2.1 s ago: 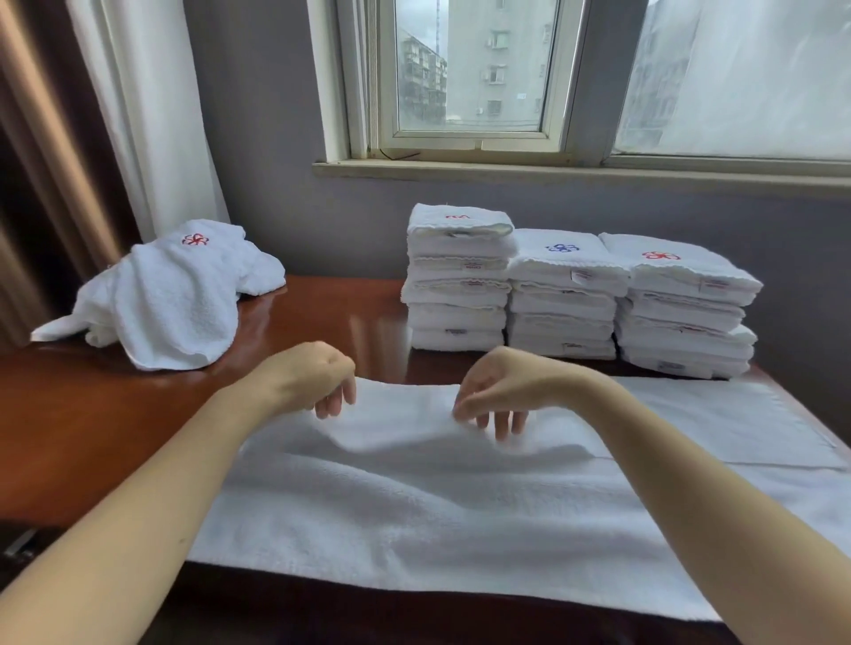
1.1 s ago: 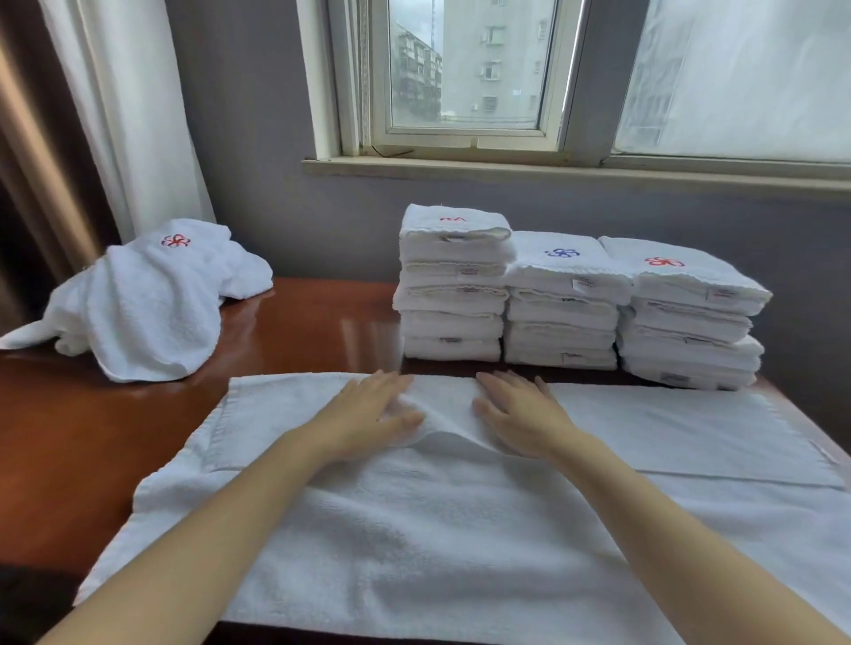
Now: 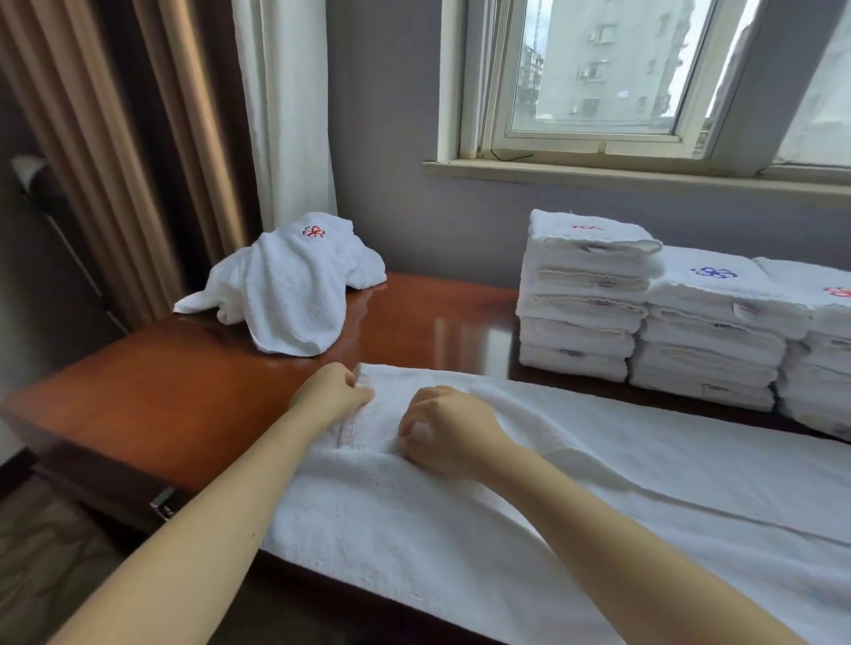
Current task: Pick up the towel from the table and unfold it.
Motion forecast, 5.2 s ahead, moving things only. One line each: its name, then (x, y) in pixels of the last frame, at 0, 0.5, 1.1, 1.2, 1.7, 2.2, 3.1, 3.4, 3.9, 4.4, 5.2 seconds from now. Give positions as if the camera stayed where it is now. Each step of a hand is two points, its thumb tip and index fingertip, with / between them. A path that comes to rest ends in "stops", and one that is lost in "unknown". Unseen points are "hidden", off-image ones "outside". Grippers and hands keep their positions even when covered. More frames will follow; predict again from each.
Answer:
white towel with red flower logo: (598, 499) (611, 487) (608, 510) (608, 510) (608, 510) (663, 542) (718, 514) (683, 482) (658, 456) (658, 465) (585, 454)
left hand: (368, 387)/(350, 398) (365, 355)/(362, 331) (435, 393)/(434, 366) (432, 391)/(435, 370) (459, 511)/(469, 479) (425, 613)/(438, 546) (386, 443)/(392, 441) (385, 383)/(387, 382) (351, 378)/(378, 351) (415, 385)/(406, 375) (769, 488)/(798, 462)
right hand: (404, 432)/(398, 434) (451, 391)/(433, 381) (472, 400)/(473, 376) (475, 400)/(473, 381) (511, 504)/(510, 453) (508, 593)/(499, 515) (579, 473)/(568, 479) (577, 396)/(561, 401) (554, 389)/(544, 387) (556, 392)/(547, 392) (844, 551)/(817, 503)

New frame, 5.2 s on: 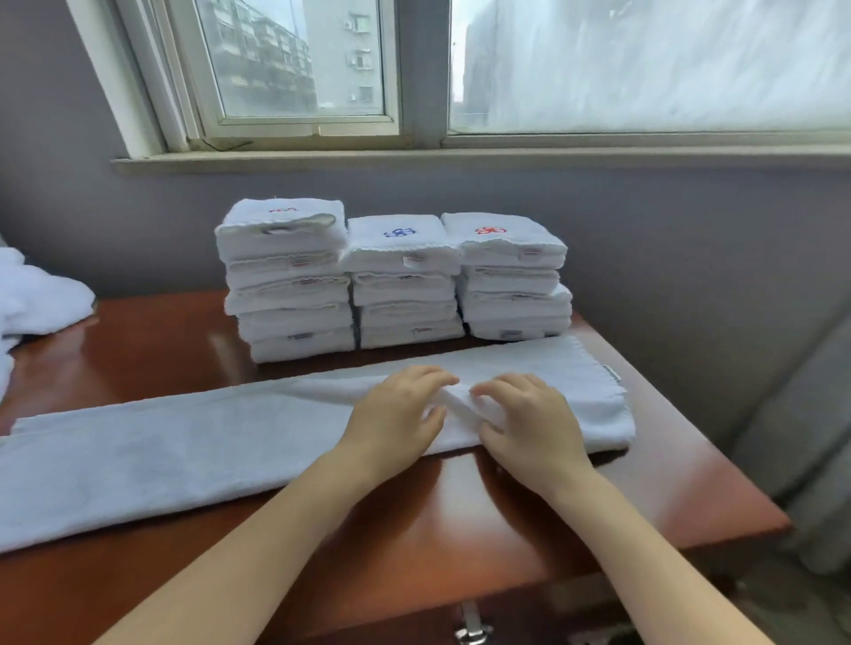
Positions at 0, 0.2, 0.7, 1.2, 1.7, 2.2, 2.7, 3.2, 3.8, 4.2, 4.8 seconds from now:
white towel with red flower logo: (306, 432) (327, 424) (358, 416) (363, 406) (354, 418) (354, 418) (354, 418) (354, 418) (330, 420) (353, 412) (438, 398)
left hand: (440, 402)/(457, 372) (469, 405)/(482, 389) (483, 358)/(469, 374) (480, 345)/(480, 342) (435, 371)/(440, 349) (375, 382)/(369, 351) (210, 421)/(204, 387) (80, 429)/(55, 407) (18, 418)/outside (103, 379)/(108, 368) (320, 329)/(348, 330)
right hand: (493, 427)/(475, 399) (541, 426)/(514, 405) (607, 339)/(600, 344) (586, 321)/(585, 326) (471, 368)/(469, 345) (426, 379)/(428, 344) (230, 423)/(236, 390) (185, 436)/(198, 397) (183, 438)/(198, 397) (183, 426)/(185, 405) (349, 362)/(318, 349)

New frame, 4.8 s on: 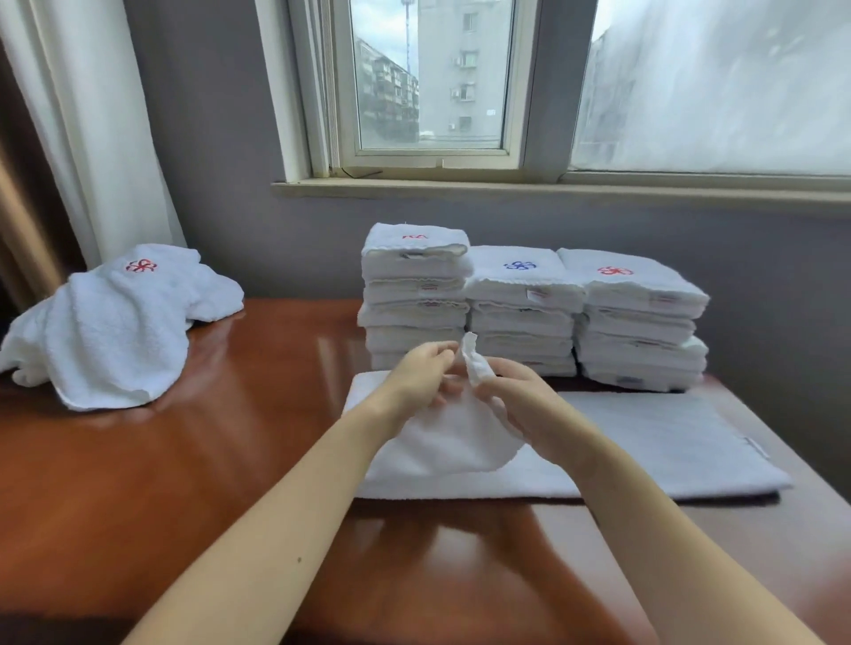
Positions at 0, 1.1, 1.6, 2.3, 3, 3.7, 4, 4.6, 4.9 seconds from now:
white towel with red flower logo: (558, 439) (529, 452) (529, 452) (492, 458) (478, 449) (393, 435) (391, 443) (403, 453) (404, 451)
left hand: (446, 353)/(472, 356) (425, 426)/(412, 384) (432, 429)/(435, 397) (655, 471)/(650, 451) (606, 358)/(615, 385) (358, 353)/(368, 359) (320, 403)/(326, 394) (387, 400)/(396, 381) (376, 391)/(382, 380)
right hand: (473, 388)/(446, 371) (453, 417)/(458, 386) (472, 419)/(466, 393) (685, 448)/(691, 420) (634, 356)/(618, 341) (430, 388)/(424, 382) (404, 415)/(418, 384) (416, 420)/(434, 385) (423, 416)/(450, 377)

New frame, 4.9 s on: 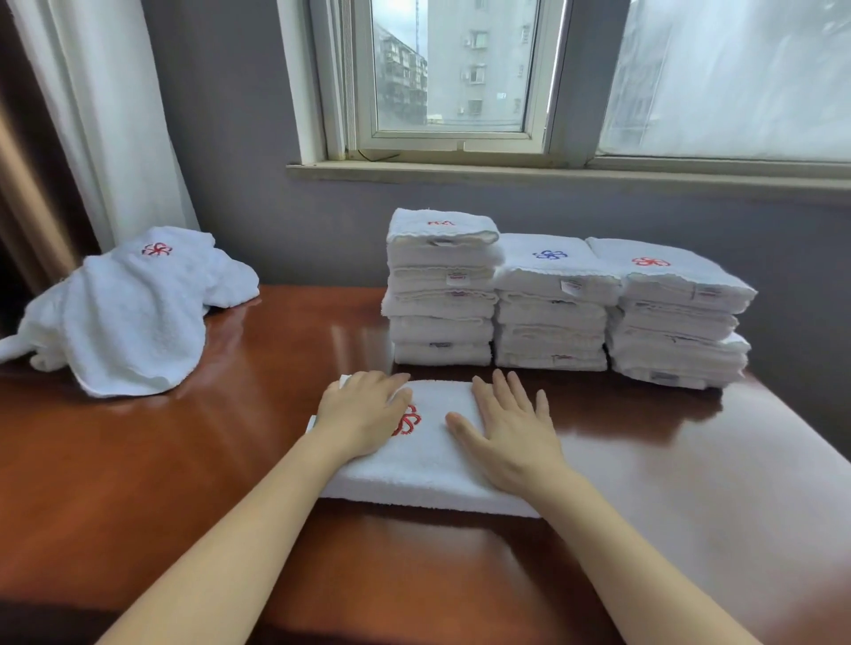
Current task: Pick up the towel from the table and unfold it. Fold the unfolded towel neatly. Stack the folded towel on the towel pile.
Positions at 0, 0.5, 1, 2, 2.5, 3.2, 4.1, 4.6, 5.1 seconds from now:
white towel with red flower logo: (432, 446) (436, 459) (498, 483) (519, 449) (571, 274) (571, 186) (544, 240) stops
left hand: (401, 383)/(406, 372) (411, 413)/(385, 387) (424, 476)/(449, 433) (441, 497)/(461, 387) (480, 309)/(510, 210) (511, 204)/(526, 142) (518, 230)/(523, 213) (324, 303)/(320, 255) (165, 388)/(161, 347)
right hand: (453, 411)/(478, 370) (487, 424)/(478, 392) (553, 451)/(567, 404) (604, 524)/(577, 400) (651, 345)/(646, 223) (631, 212)/(618, 144) (581, 221)/(565, 207) (372, 287)/(349, 258) (224, 369)/(203, 345)

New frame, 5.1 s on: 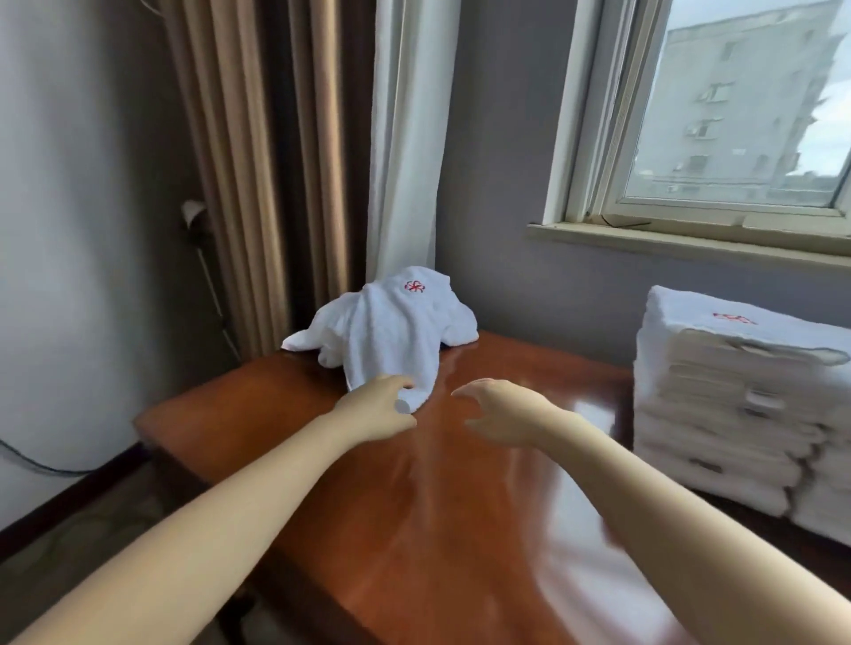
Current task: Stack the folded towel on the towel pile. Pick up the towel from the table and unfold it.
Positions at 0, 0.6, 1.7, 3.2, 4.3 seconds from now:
white towel with red flower logo: (399, 332) (397, 335) (453, 450) outside (703, 632)
left hand: (414, 419)/(413, 379) (400, 392)/(405, 387) (463, 440)/(461, 410) outside outside
right hand: (467, 419)/(450, 388) (435, 425)/(414, 419) (507, 503)/(510, 489) outside outside

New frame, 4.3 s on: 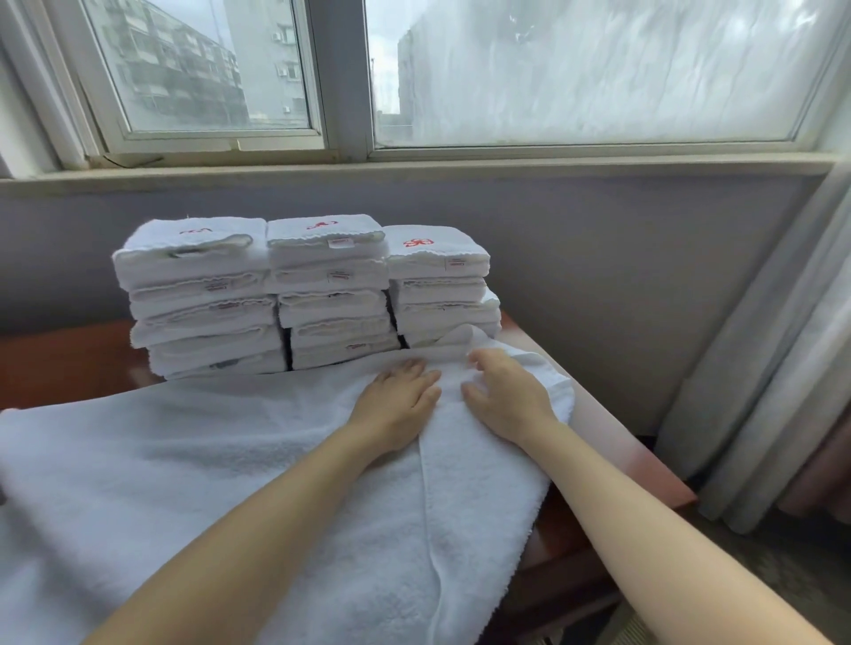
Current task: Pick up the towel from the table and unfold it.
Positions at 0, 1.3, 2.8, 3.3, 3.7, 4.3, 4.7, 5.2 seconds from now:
white towel with red flower logo: (293, 479) (313, 479) (279, 487) (269, 494) (292, 489) (341, 487) (366, 477) (306, 462)
left hand: (433, 385)/(438, 366) (378, 351)/(364, 347) (385, 416)/(390, 375) (376, 411)/(406, 383) (386, 408)/(406, 379) (329, 417)/(344, 390) (68, 461)/(100, 446) (65, 478)/(7, 446)
right hand: (467, 381)/(470, 360) (573, 310)/(561, 307) (427, 384)/(418, 362) (436, 425)/(424, 419) (529, 405)/(551, 430) (387, 402)/(376, 390) (184, 434)/(168, 411) (15, 447)/(52, 422)

